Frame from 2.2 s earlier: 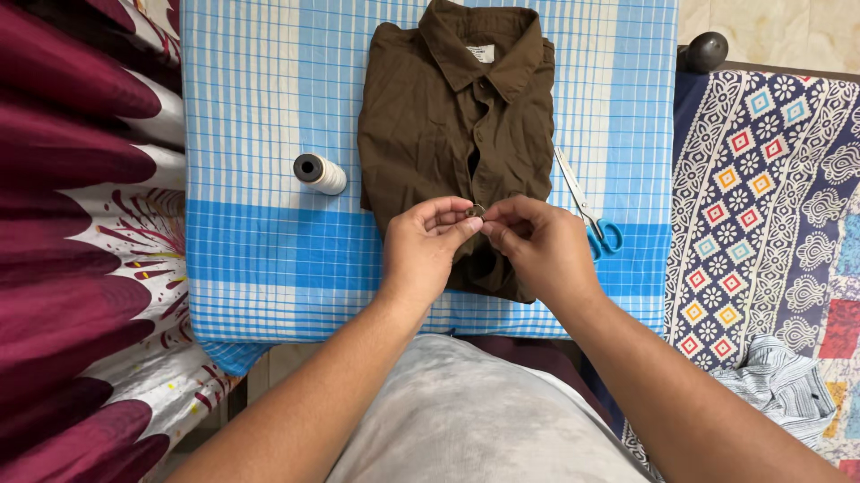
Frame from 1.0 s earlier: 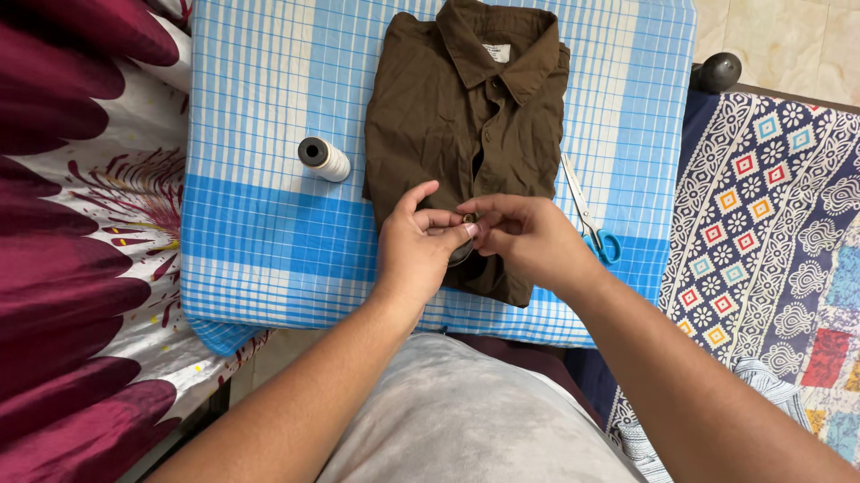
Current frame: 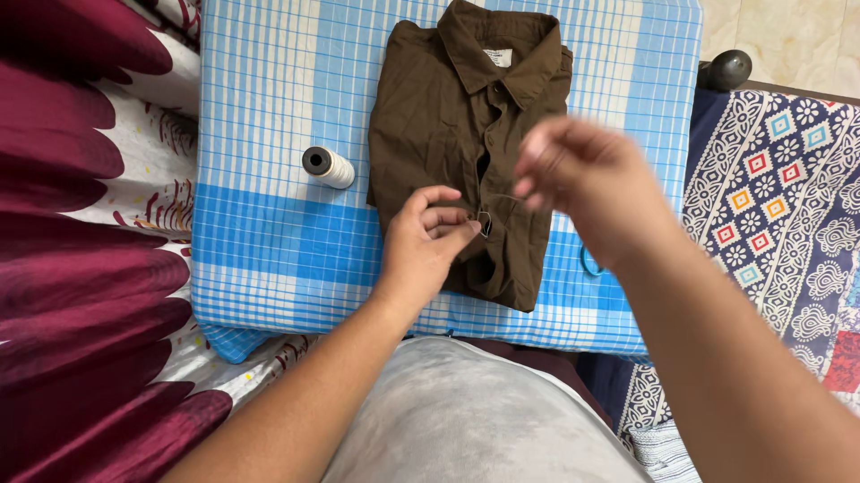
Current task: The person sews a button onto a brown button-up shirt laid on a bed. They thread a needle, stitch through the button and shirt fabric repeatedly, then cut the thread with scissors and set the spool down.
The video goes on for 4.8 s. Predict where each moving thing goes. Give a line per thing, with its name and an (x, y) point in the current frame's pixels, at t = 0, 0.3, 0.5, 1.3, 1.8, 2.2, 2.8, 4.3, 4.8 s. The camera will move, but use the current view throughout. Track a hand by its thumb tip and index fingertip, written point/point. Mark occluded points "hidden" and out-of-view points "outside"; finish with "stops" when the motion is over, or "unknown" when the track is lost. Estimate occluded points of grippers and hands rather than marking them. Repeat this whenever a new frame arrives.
needle with white thread: (508, 197) (475, 220) (478, 231) (530, 188) (471, 209) (473, 202) (543, 212) (473, 153) (463, 151)
left hand: (477, 224)/(460, 193) (468, 223)/(453, 203) (474, 228)/(460, 201) (476, 226)/(459, 210) (477, 220)/(458, 199) (477, 231)/(454, 216) (481, 254)/(481, 230) (469, 222)/(465, 215) (464, 220)/(455, 213)
right hand: (533, 143)/(527, 150) (478, 223)/(476, 220) (479, 214)/(473, 208) (582, 123)/(581, 120) (478, 205)/(473, 204) (497, 165)/(496, 164) (647, 109)/(653, 113) (468, 216)/(466, 215) (462, 213)/(459, 212)

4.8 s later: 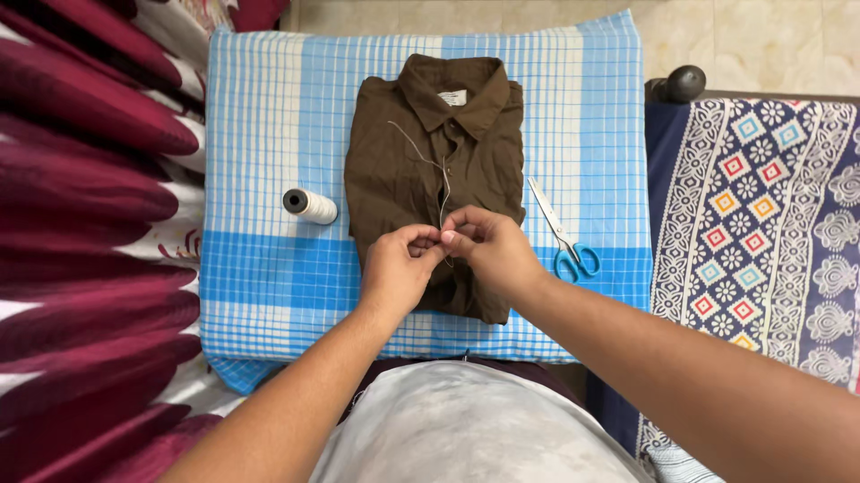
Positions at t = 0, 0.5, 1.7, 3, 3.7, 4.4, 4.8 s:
needle with white thread: (443, 181) (441, 208) (433, 248) (445, 230) (500, 206) (487, 240) (453, 249)
left hand: (449, 244)/(442, 239) (445, 257)/(440, 254) (447, 241)/(429, 237) (466, 245)/(462, 236) (456, 267)/(448, 251) (473, 278)/(478, 289) (364, 256)/(353, 272)
right hand: (448, 238)/(445, 237) (477, 168)/(475, 171) (438, 224)/(437, 224) (465, 232)/(464, 234) (550, 118)/(548, 120) (530, 192)/(531, 191) (537, 191)/(536, 189)

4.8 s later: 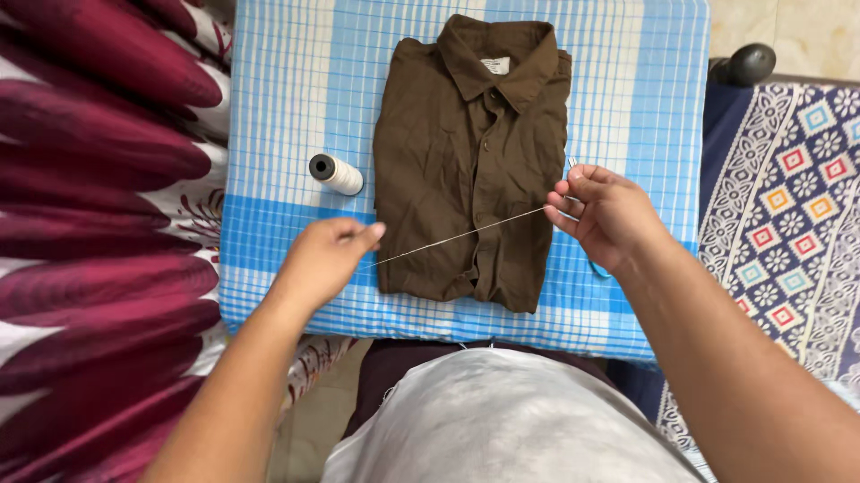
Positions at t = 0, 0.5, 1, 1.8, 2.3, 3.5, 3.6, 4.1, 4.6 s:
blue-handled scissors: (597, 267) (597, 267) (597, 267) (597, 267) (597, 267) (551, 244) (547, 266) (527, 287) (522, 282)
needle with white thread: (477, 231) (502, 216) (496, 233) (496, 228) (498, 225) (493, 223) (487, 223) (496, 223) (497, 221)
left hand: (386, 232)/(373, 248) (489, 234)/(490, 242) (456, 258)/(465, 261) (458, 235)/(459, 239) (468, 262)/(474, 273) (472, 268)/(477, 267) (471, 269)/(478, 270) (471, 269)/(488, 259) (476, 263)/(495, 259)
right hand: (572, 175)/(571, 174) (542, 165)/(539, 172) (599, 259)/(601, 232) (536, 227)/(526, 227) (562, 230)/(555, 200) (561, 300)/(550, 265) (569, 315)/(531, 284) (549, 330)/(511, 300) (544, 318)/(515, 292)

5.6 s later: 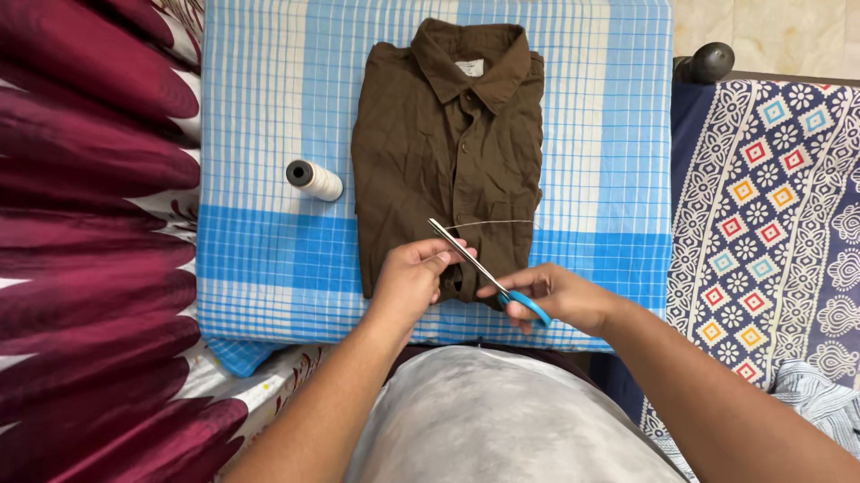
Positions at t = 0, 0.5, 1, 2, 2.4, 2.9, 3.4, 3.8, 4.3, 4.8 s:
blue-handled scissors: (493, 279) (490, 275) (486, 275) (496, 278) (582, 212) stops
needle with white thread: (477, 223) (481, 223) (479, 222) (481, 224) (480, 225) (480, 204) (473, 230) (400, 196) (359, 147) (359, 147)
left hand: (448, 256)/(465, 248) (447, 257)/(464, 249) (438, 249)/(454, 237) (447, 252)/(462, 238) (444, 250)/(454, 249) (436, 249)/(443, 251) (400, 247)/(409, 247) (325, 268)/(321, 259) (389, 267)/(389, 258) (463, 290)/(452, 282)
right hand: (507, 308)/(484, 296) (498, 304)/(479, 297) (489, 309)/(471, 295) (495, 304)/(477, 291) (565, 235)/(575, 218) (598, 215)/(585, 196) (544, 226)/(543, 222) (483, 173)/(470, 164) (468, 263)/(501, 255) (492, 273)/(493, 269)

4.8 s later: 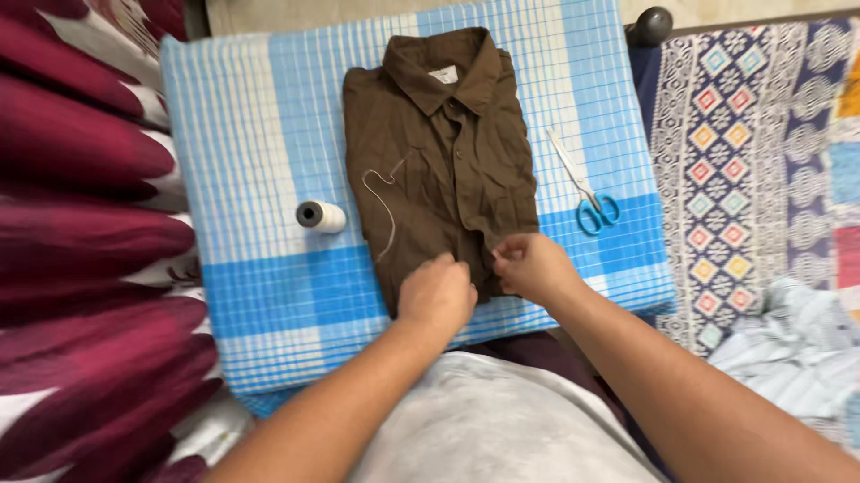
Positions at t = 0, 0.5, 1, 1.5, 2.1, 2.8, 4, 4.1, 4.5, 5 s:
brown button-up shirt: (441, 168) (439, 161) (437, 149) (438, 155) (443, 155) (446, 157) (447, 157) (446, 157) (445, 157) (441, 166)
left hand: (474, 288)/(462, 283) (475, 221)/(457, 216) (471, 184)/(452, 162) (461, 177)/(446, 183) (461, 186)/(443, 180) (455, 202)/(436, 195) (472, 220)/(474, 214) (478, 214)/(474, 214) (473, 218)/(465, 219) (477, 218)/(475, 221)
right hand: (497, 266)/(496, 261) (503, 180)/(502, 182) (475, 179)/(476, 158) (467, 176)/(467, 167) (474, 196)/(481, 196) (482, 233)/(479, 241) (480, 221)/(487, 222) (486, 216)/(488, 217) (489, 220)/(487, 220) (481, 227)/(477, 235)

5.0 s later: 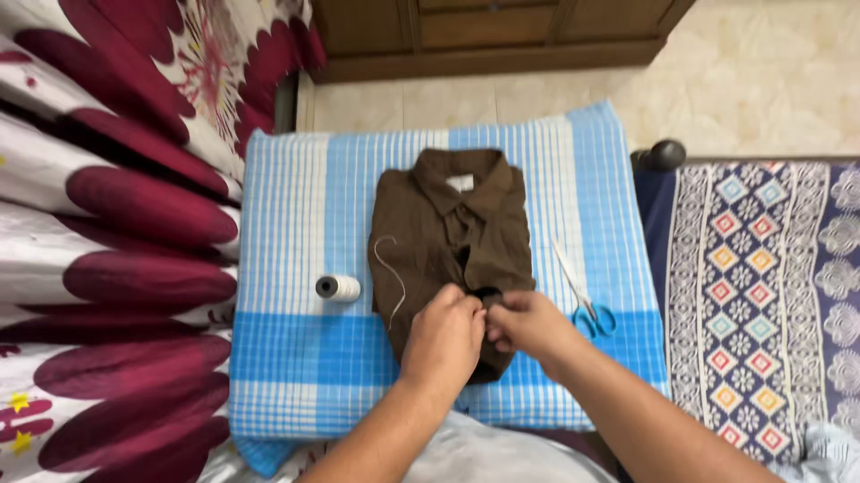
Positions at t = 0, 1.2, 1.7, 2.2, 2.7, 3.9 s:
left hand: (482, 306)/(480, 307) (489, 330)/(487, 327) (495, 316)/(476, 317) (482, 301)/(475, 292) (479, 307)/(476, 288) (482, 315)/(477, 297)
right hand: (490, 312)/(486, 320) (501, 329)/(497, 337) (507, 316)/(507, 322) (505, 299)/(501, 301) (499, 301)/(497, 300) (503, 305)/(500, 307)

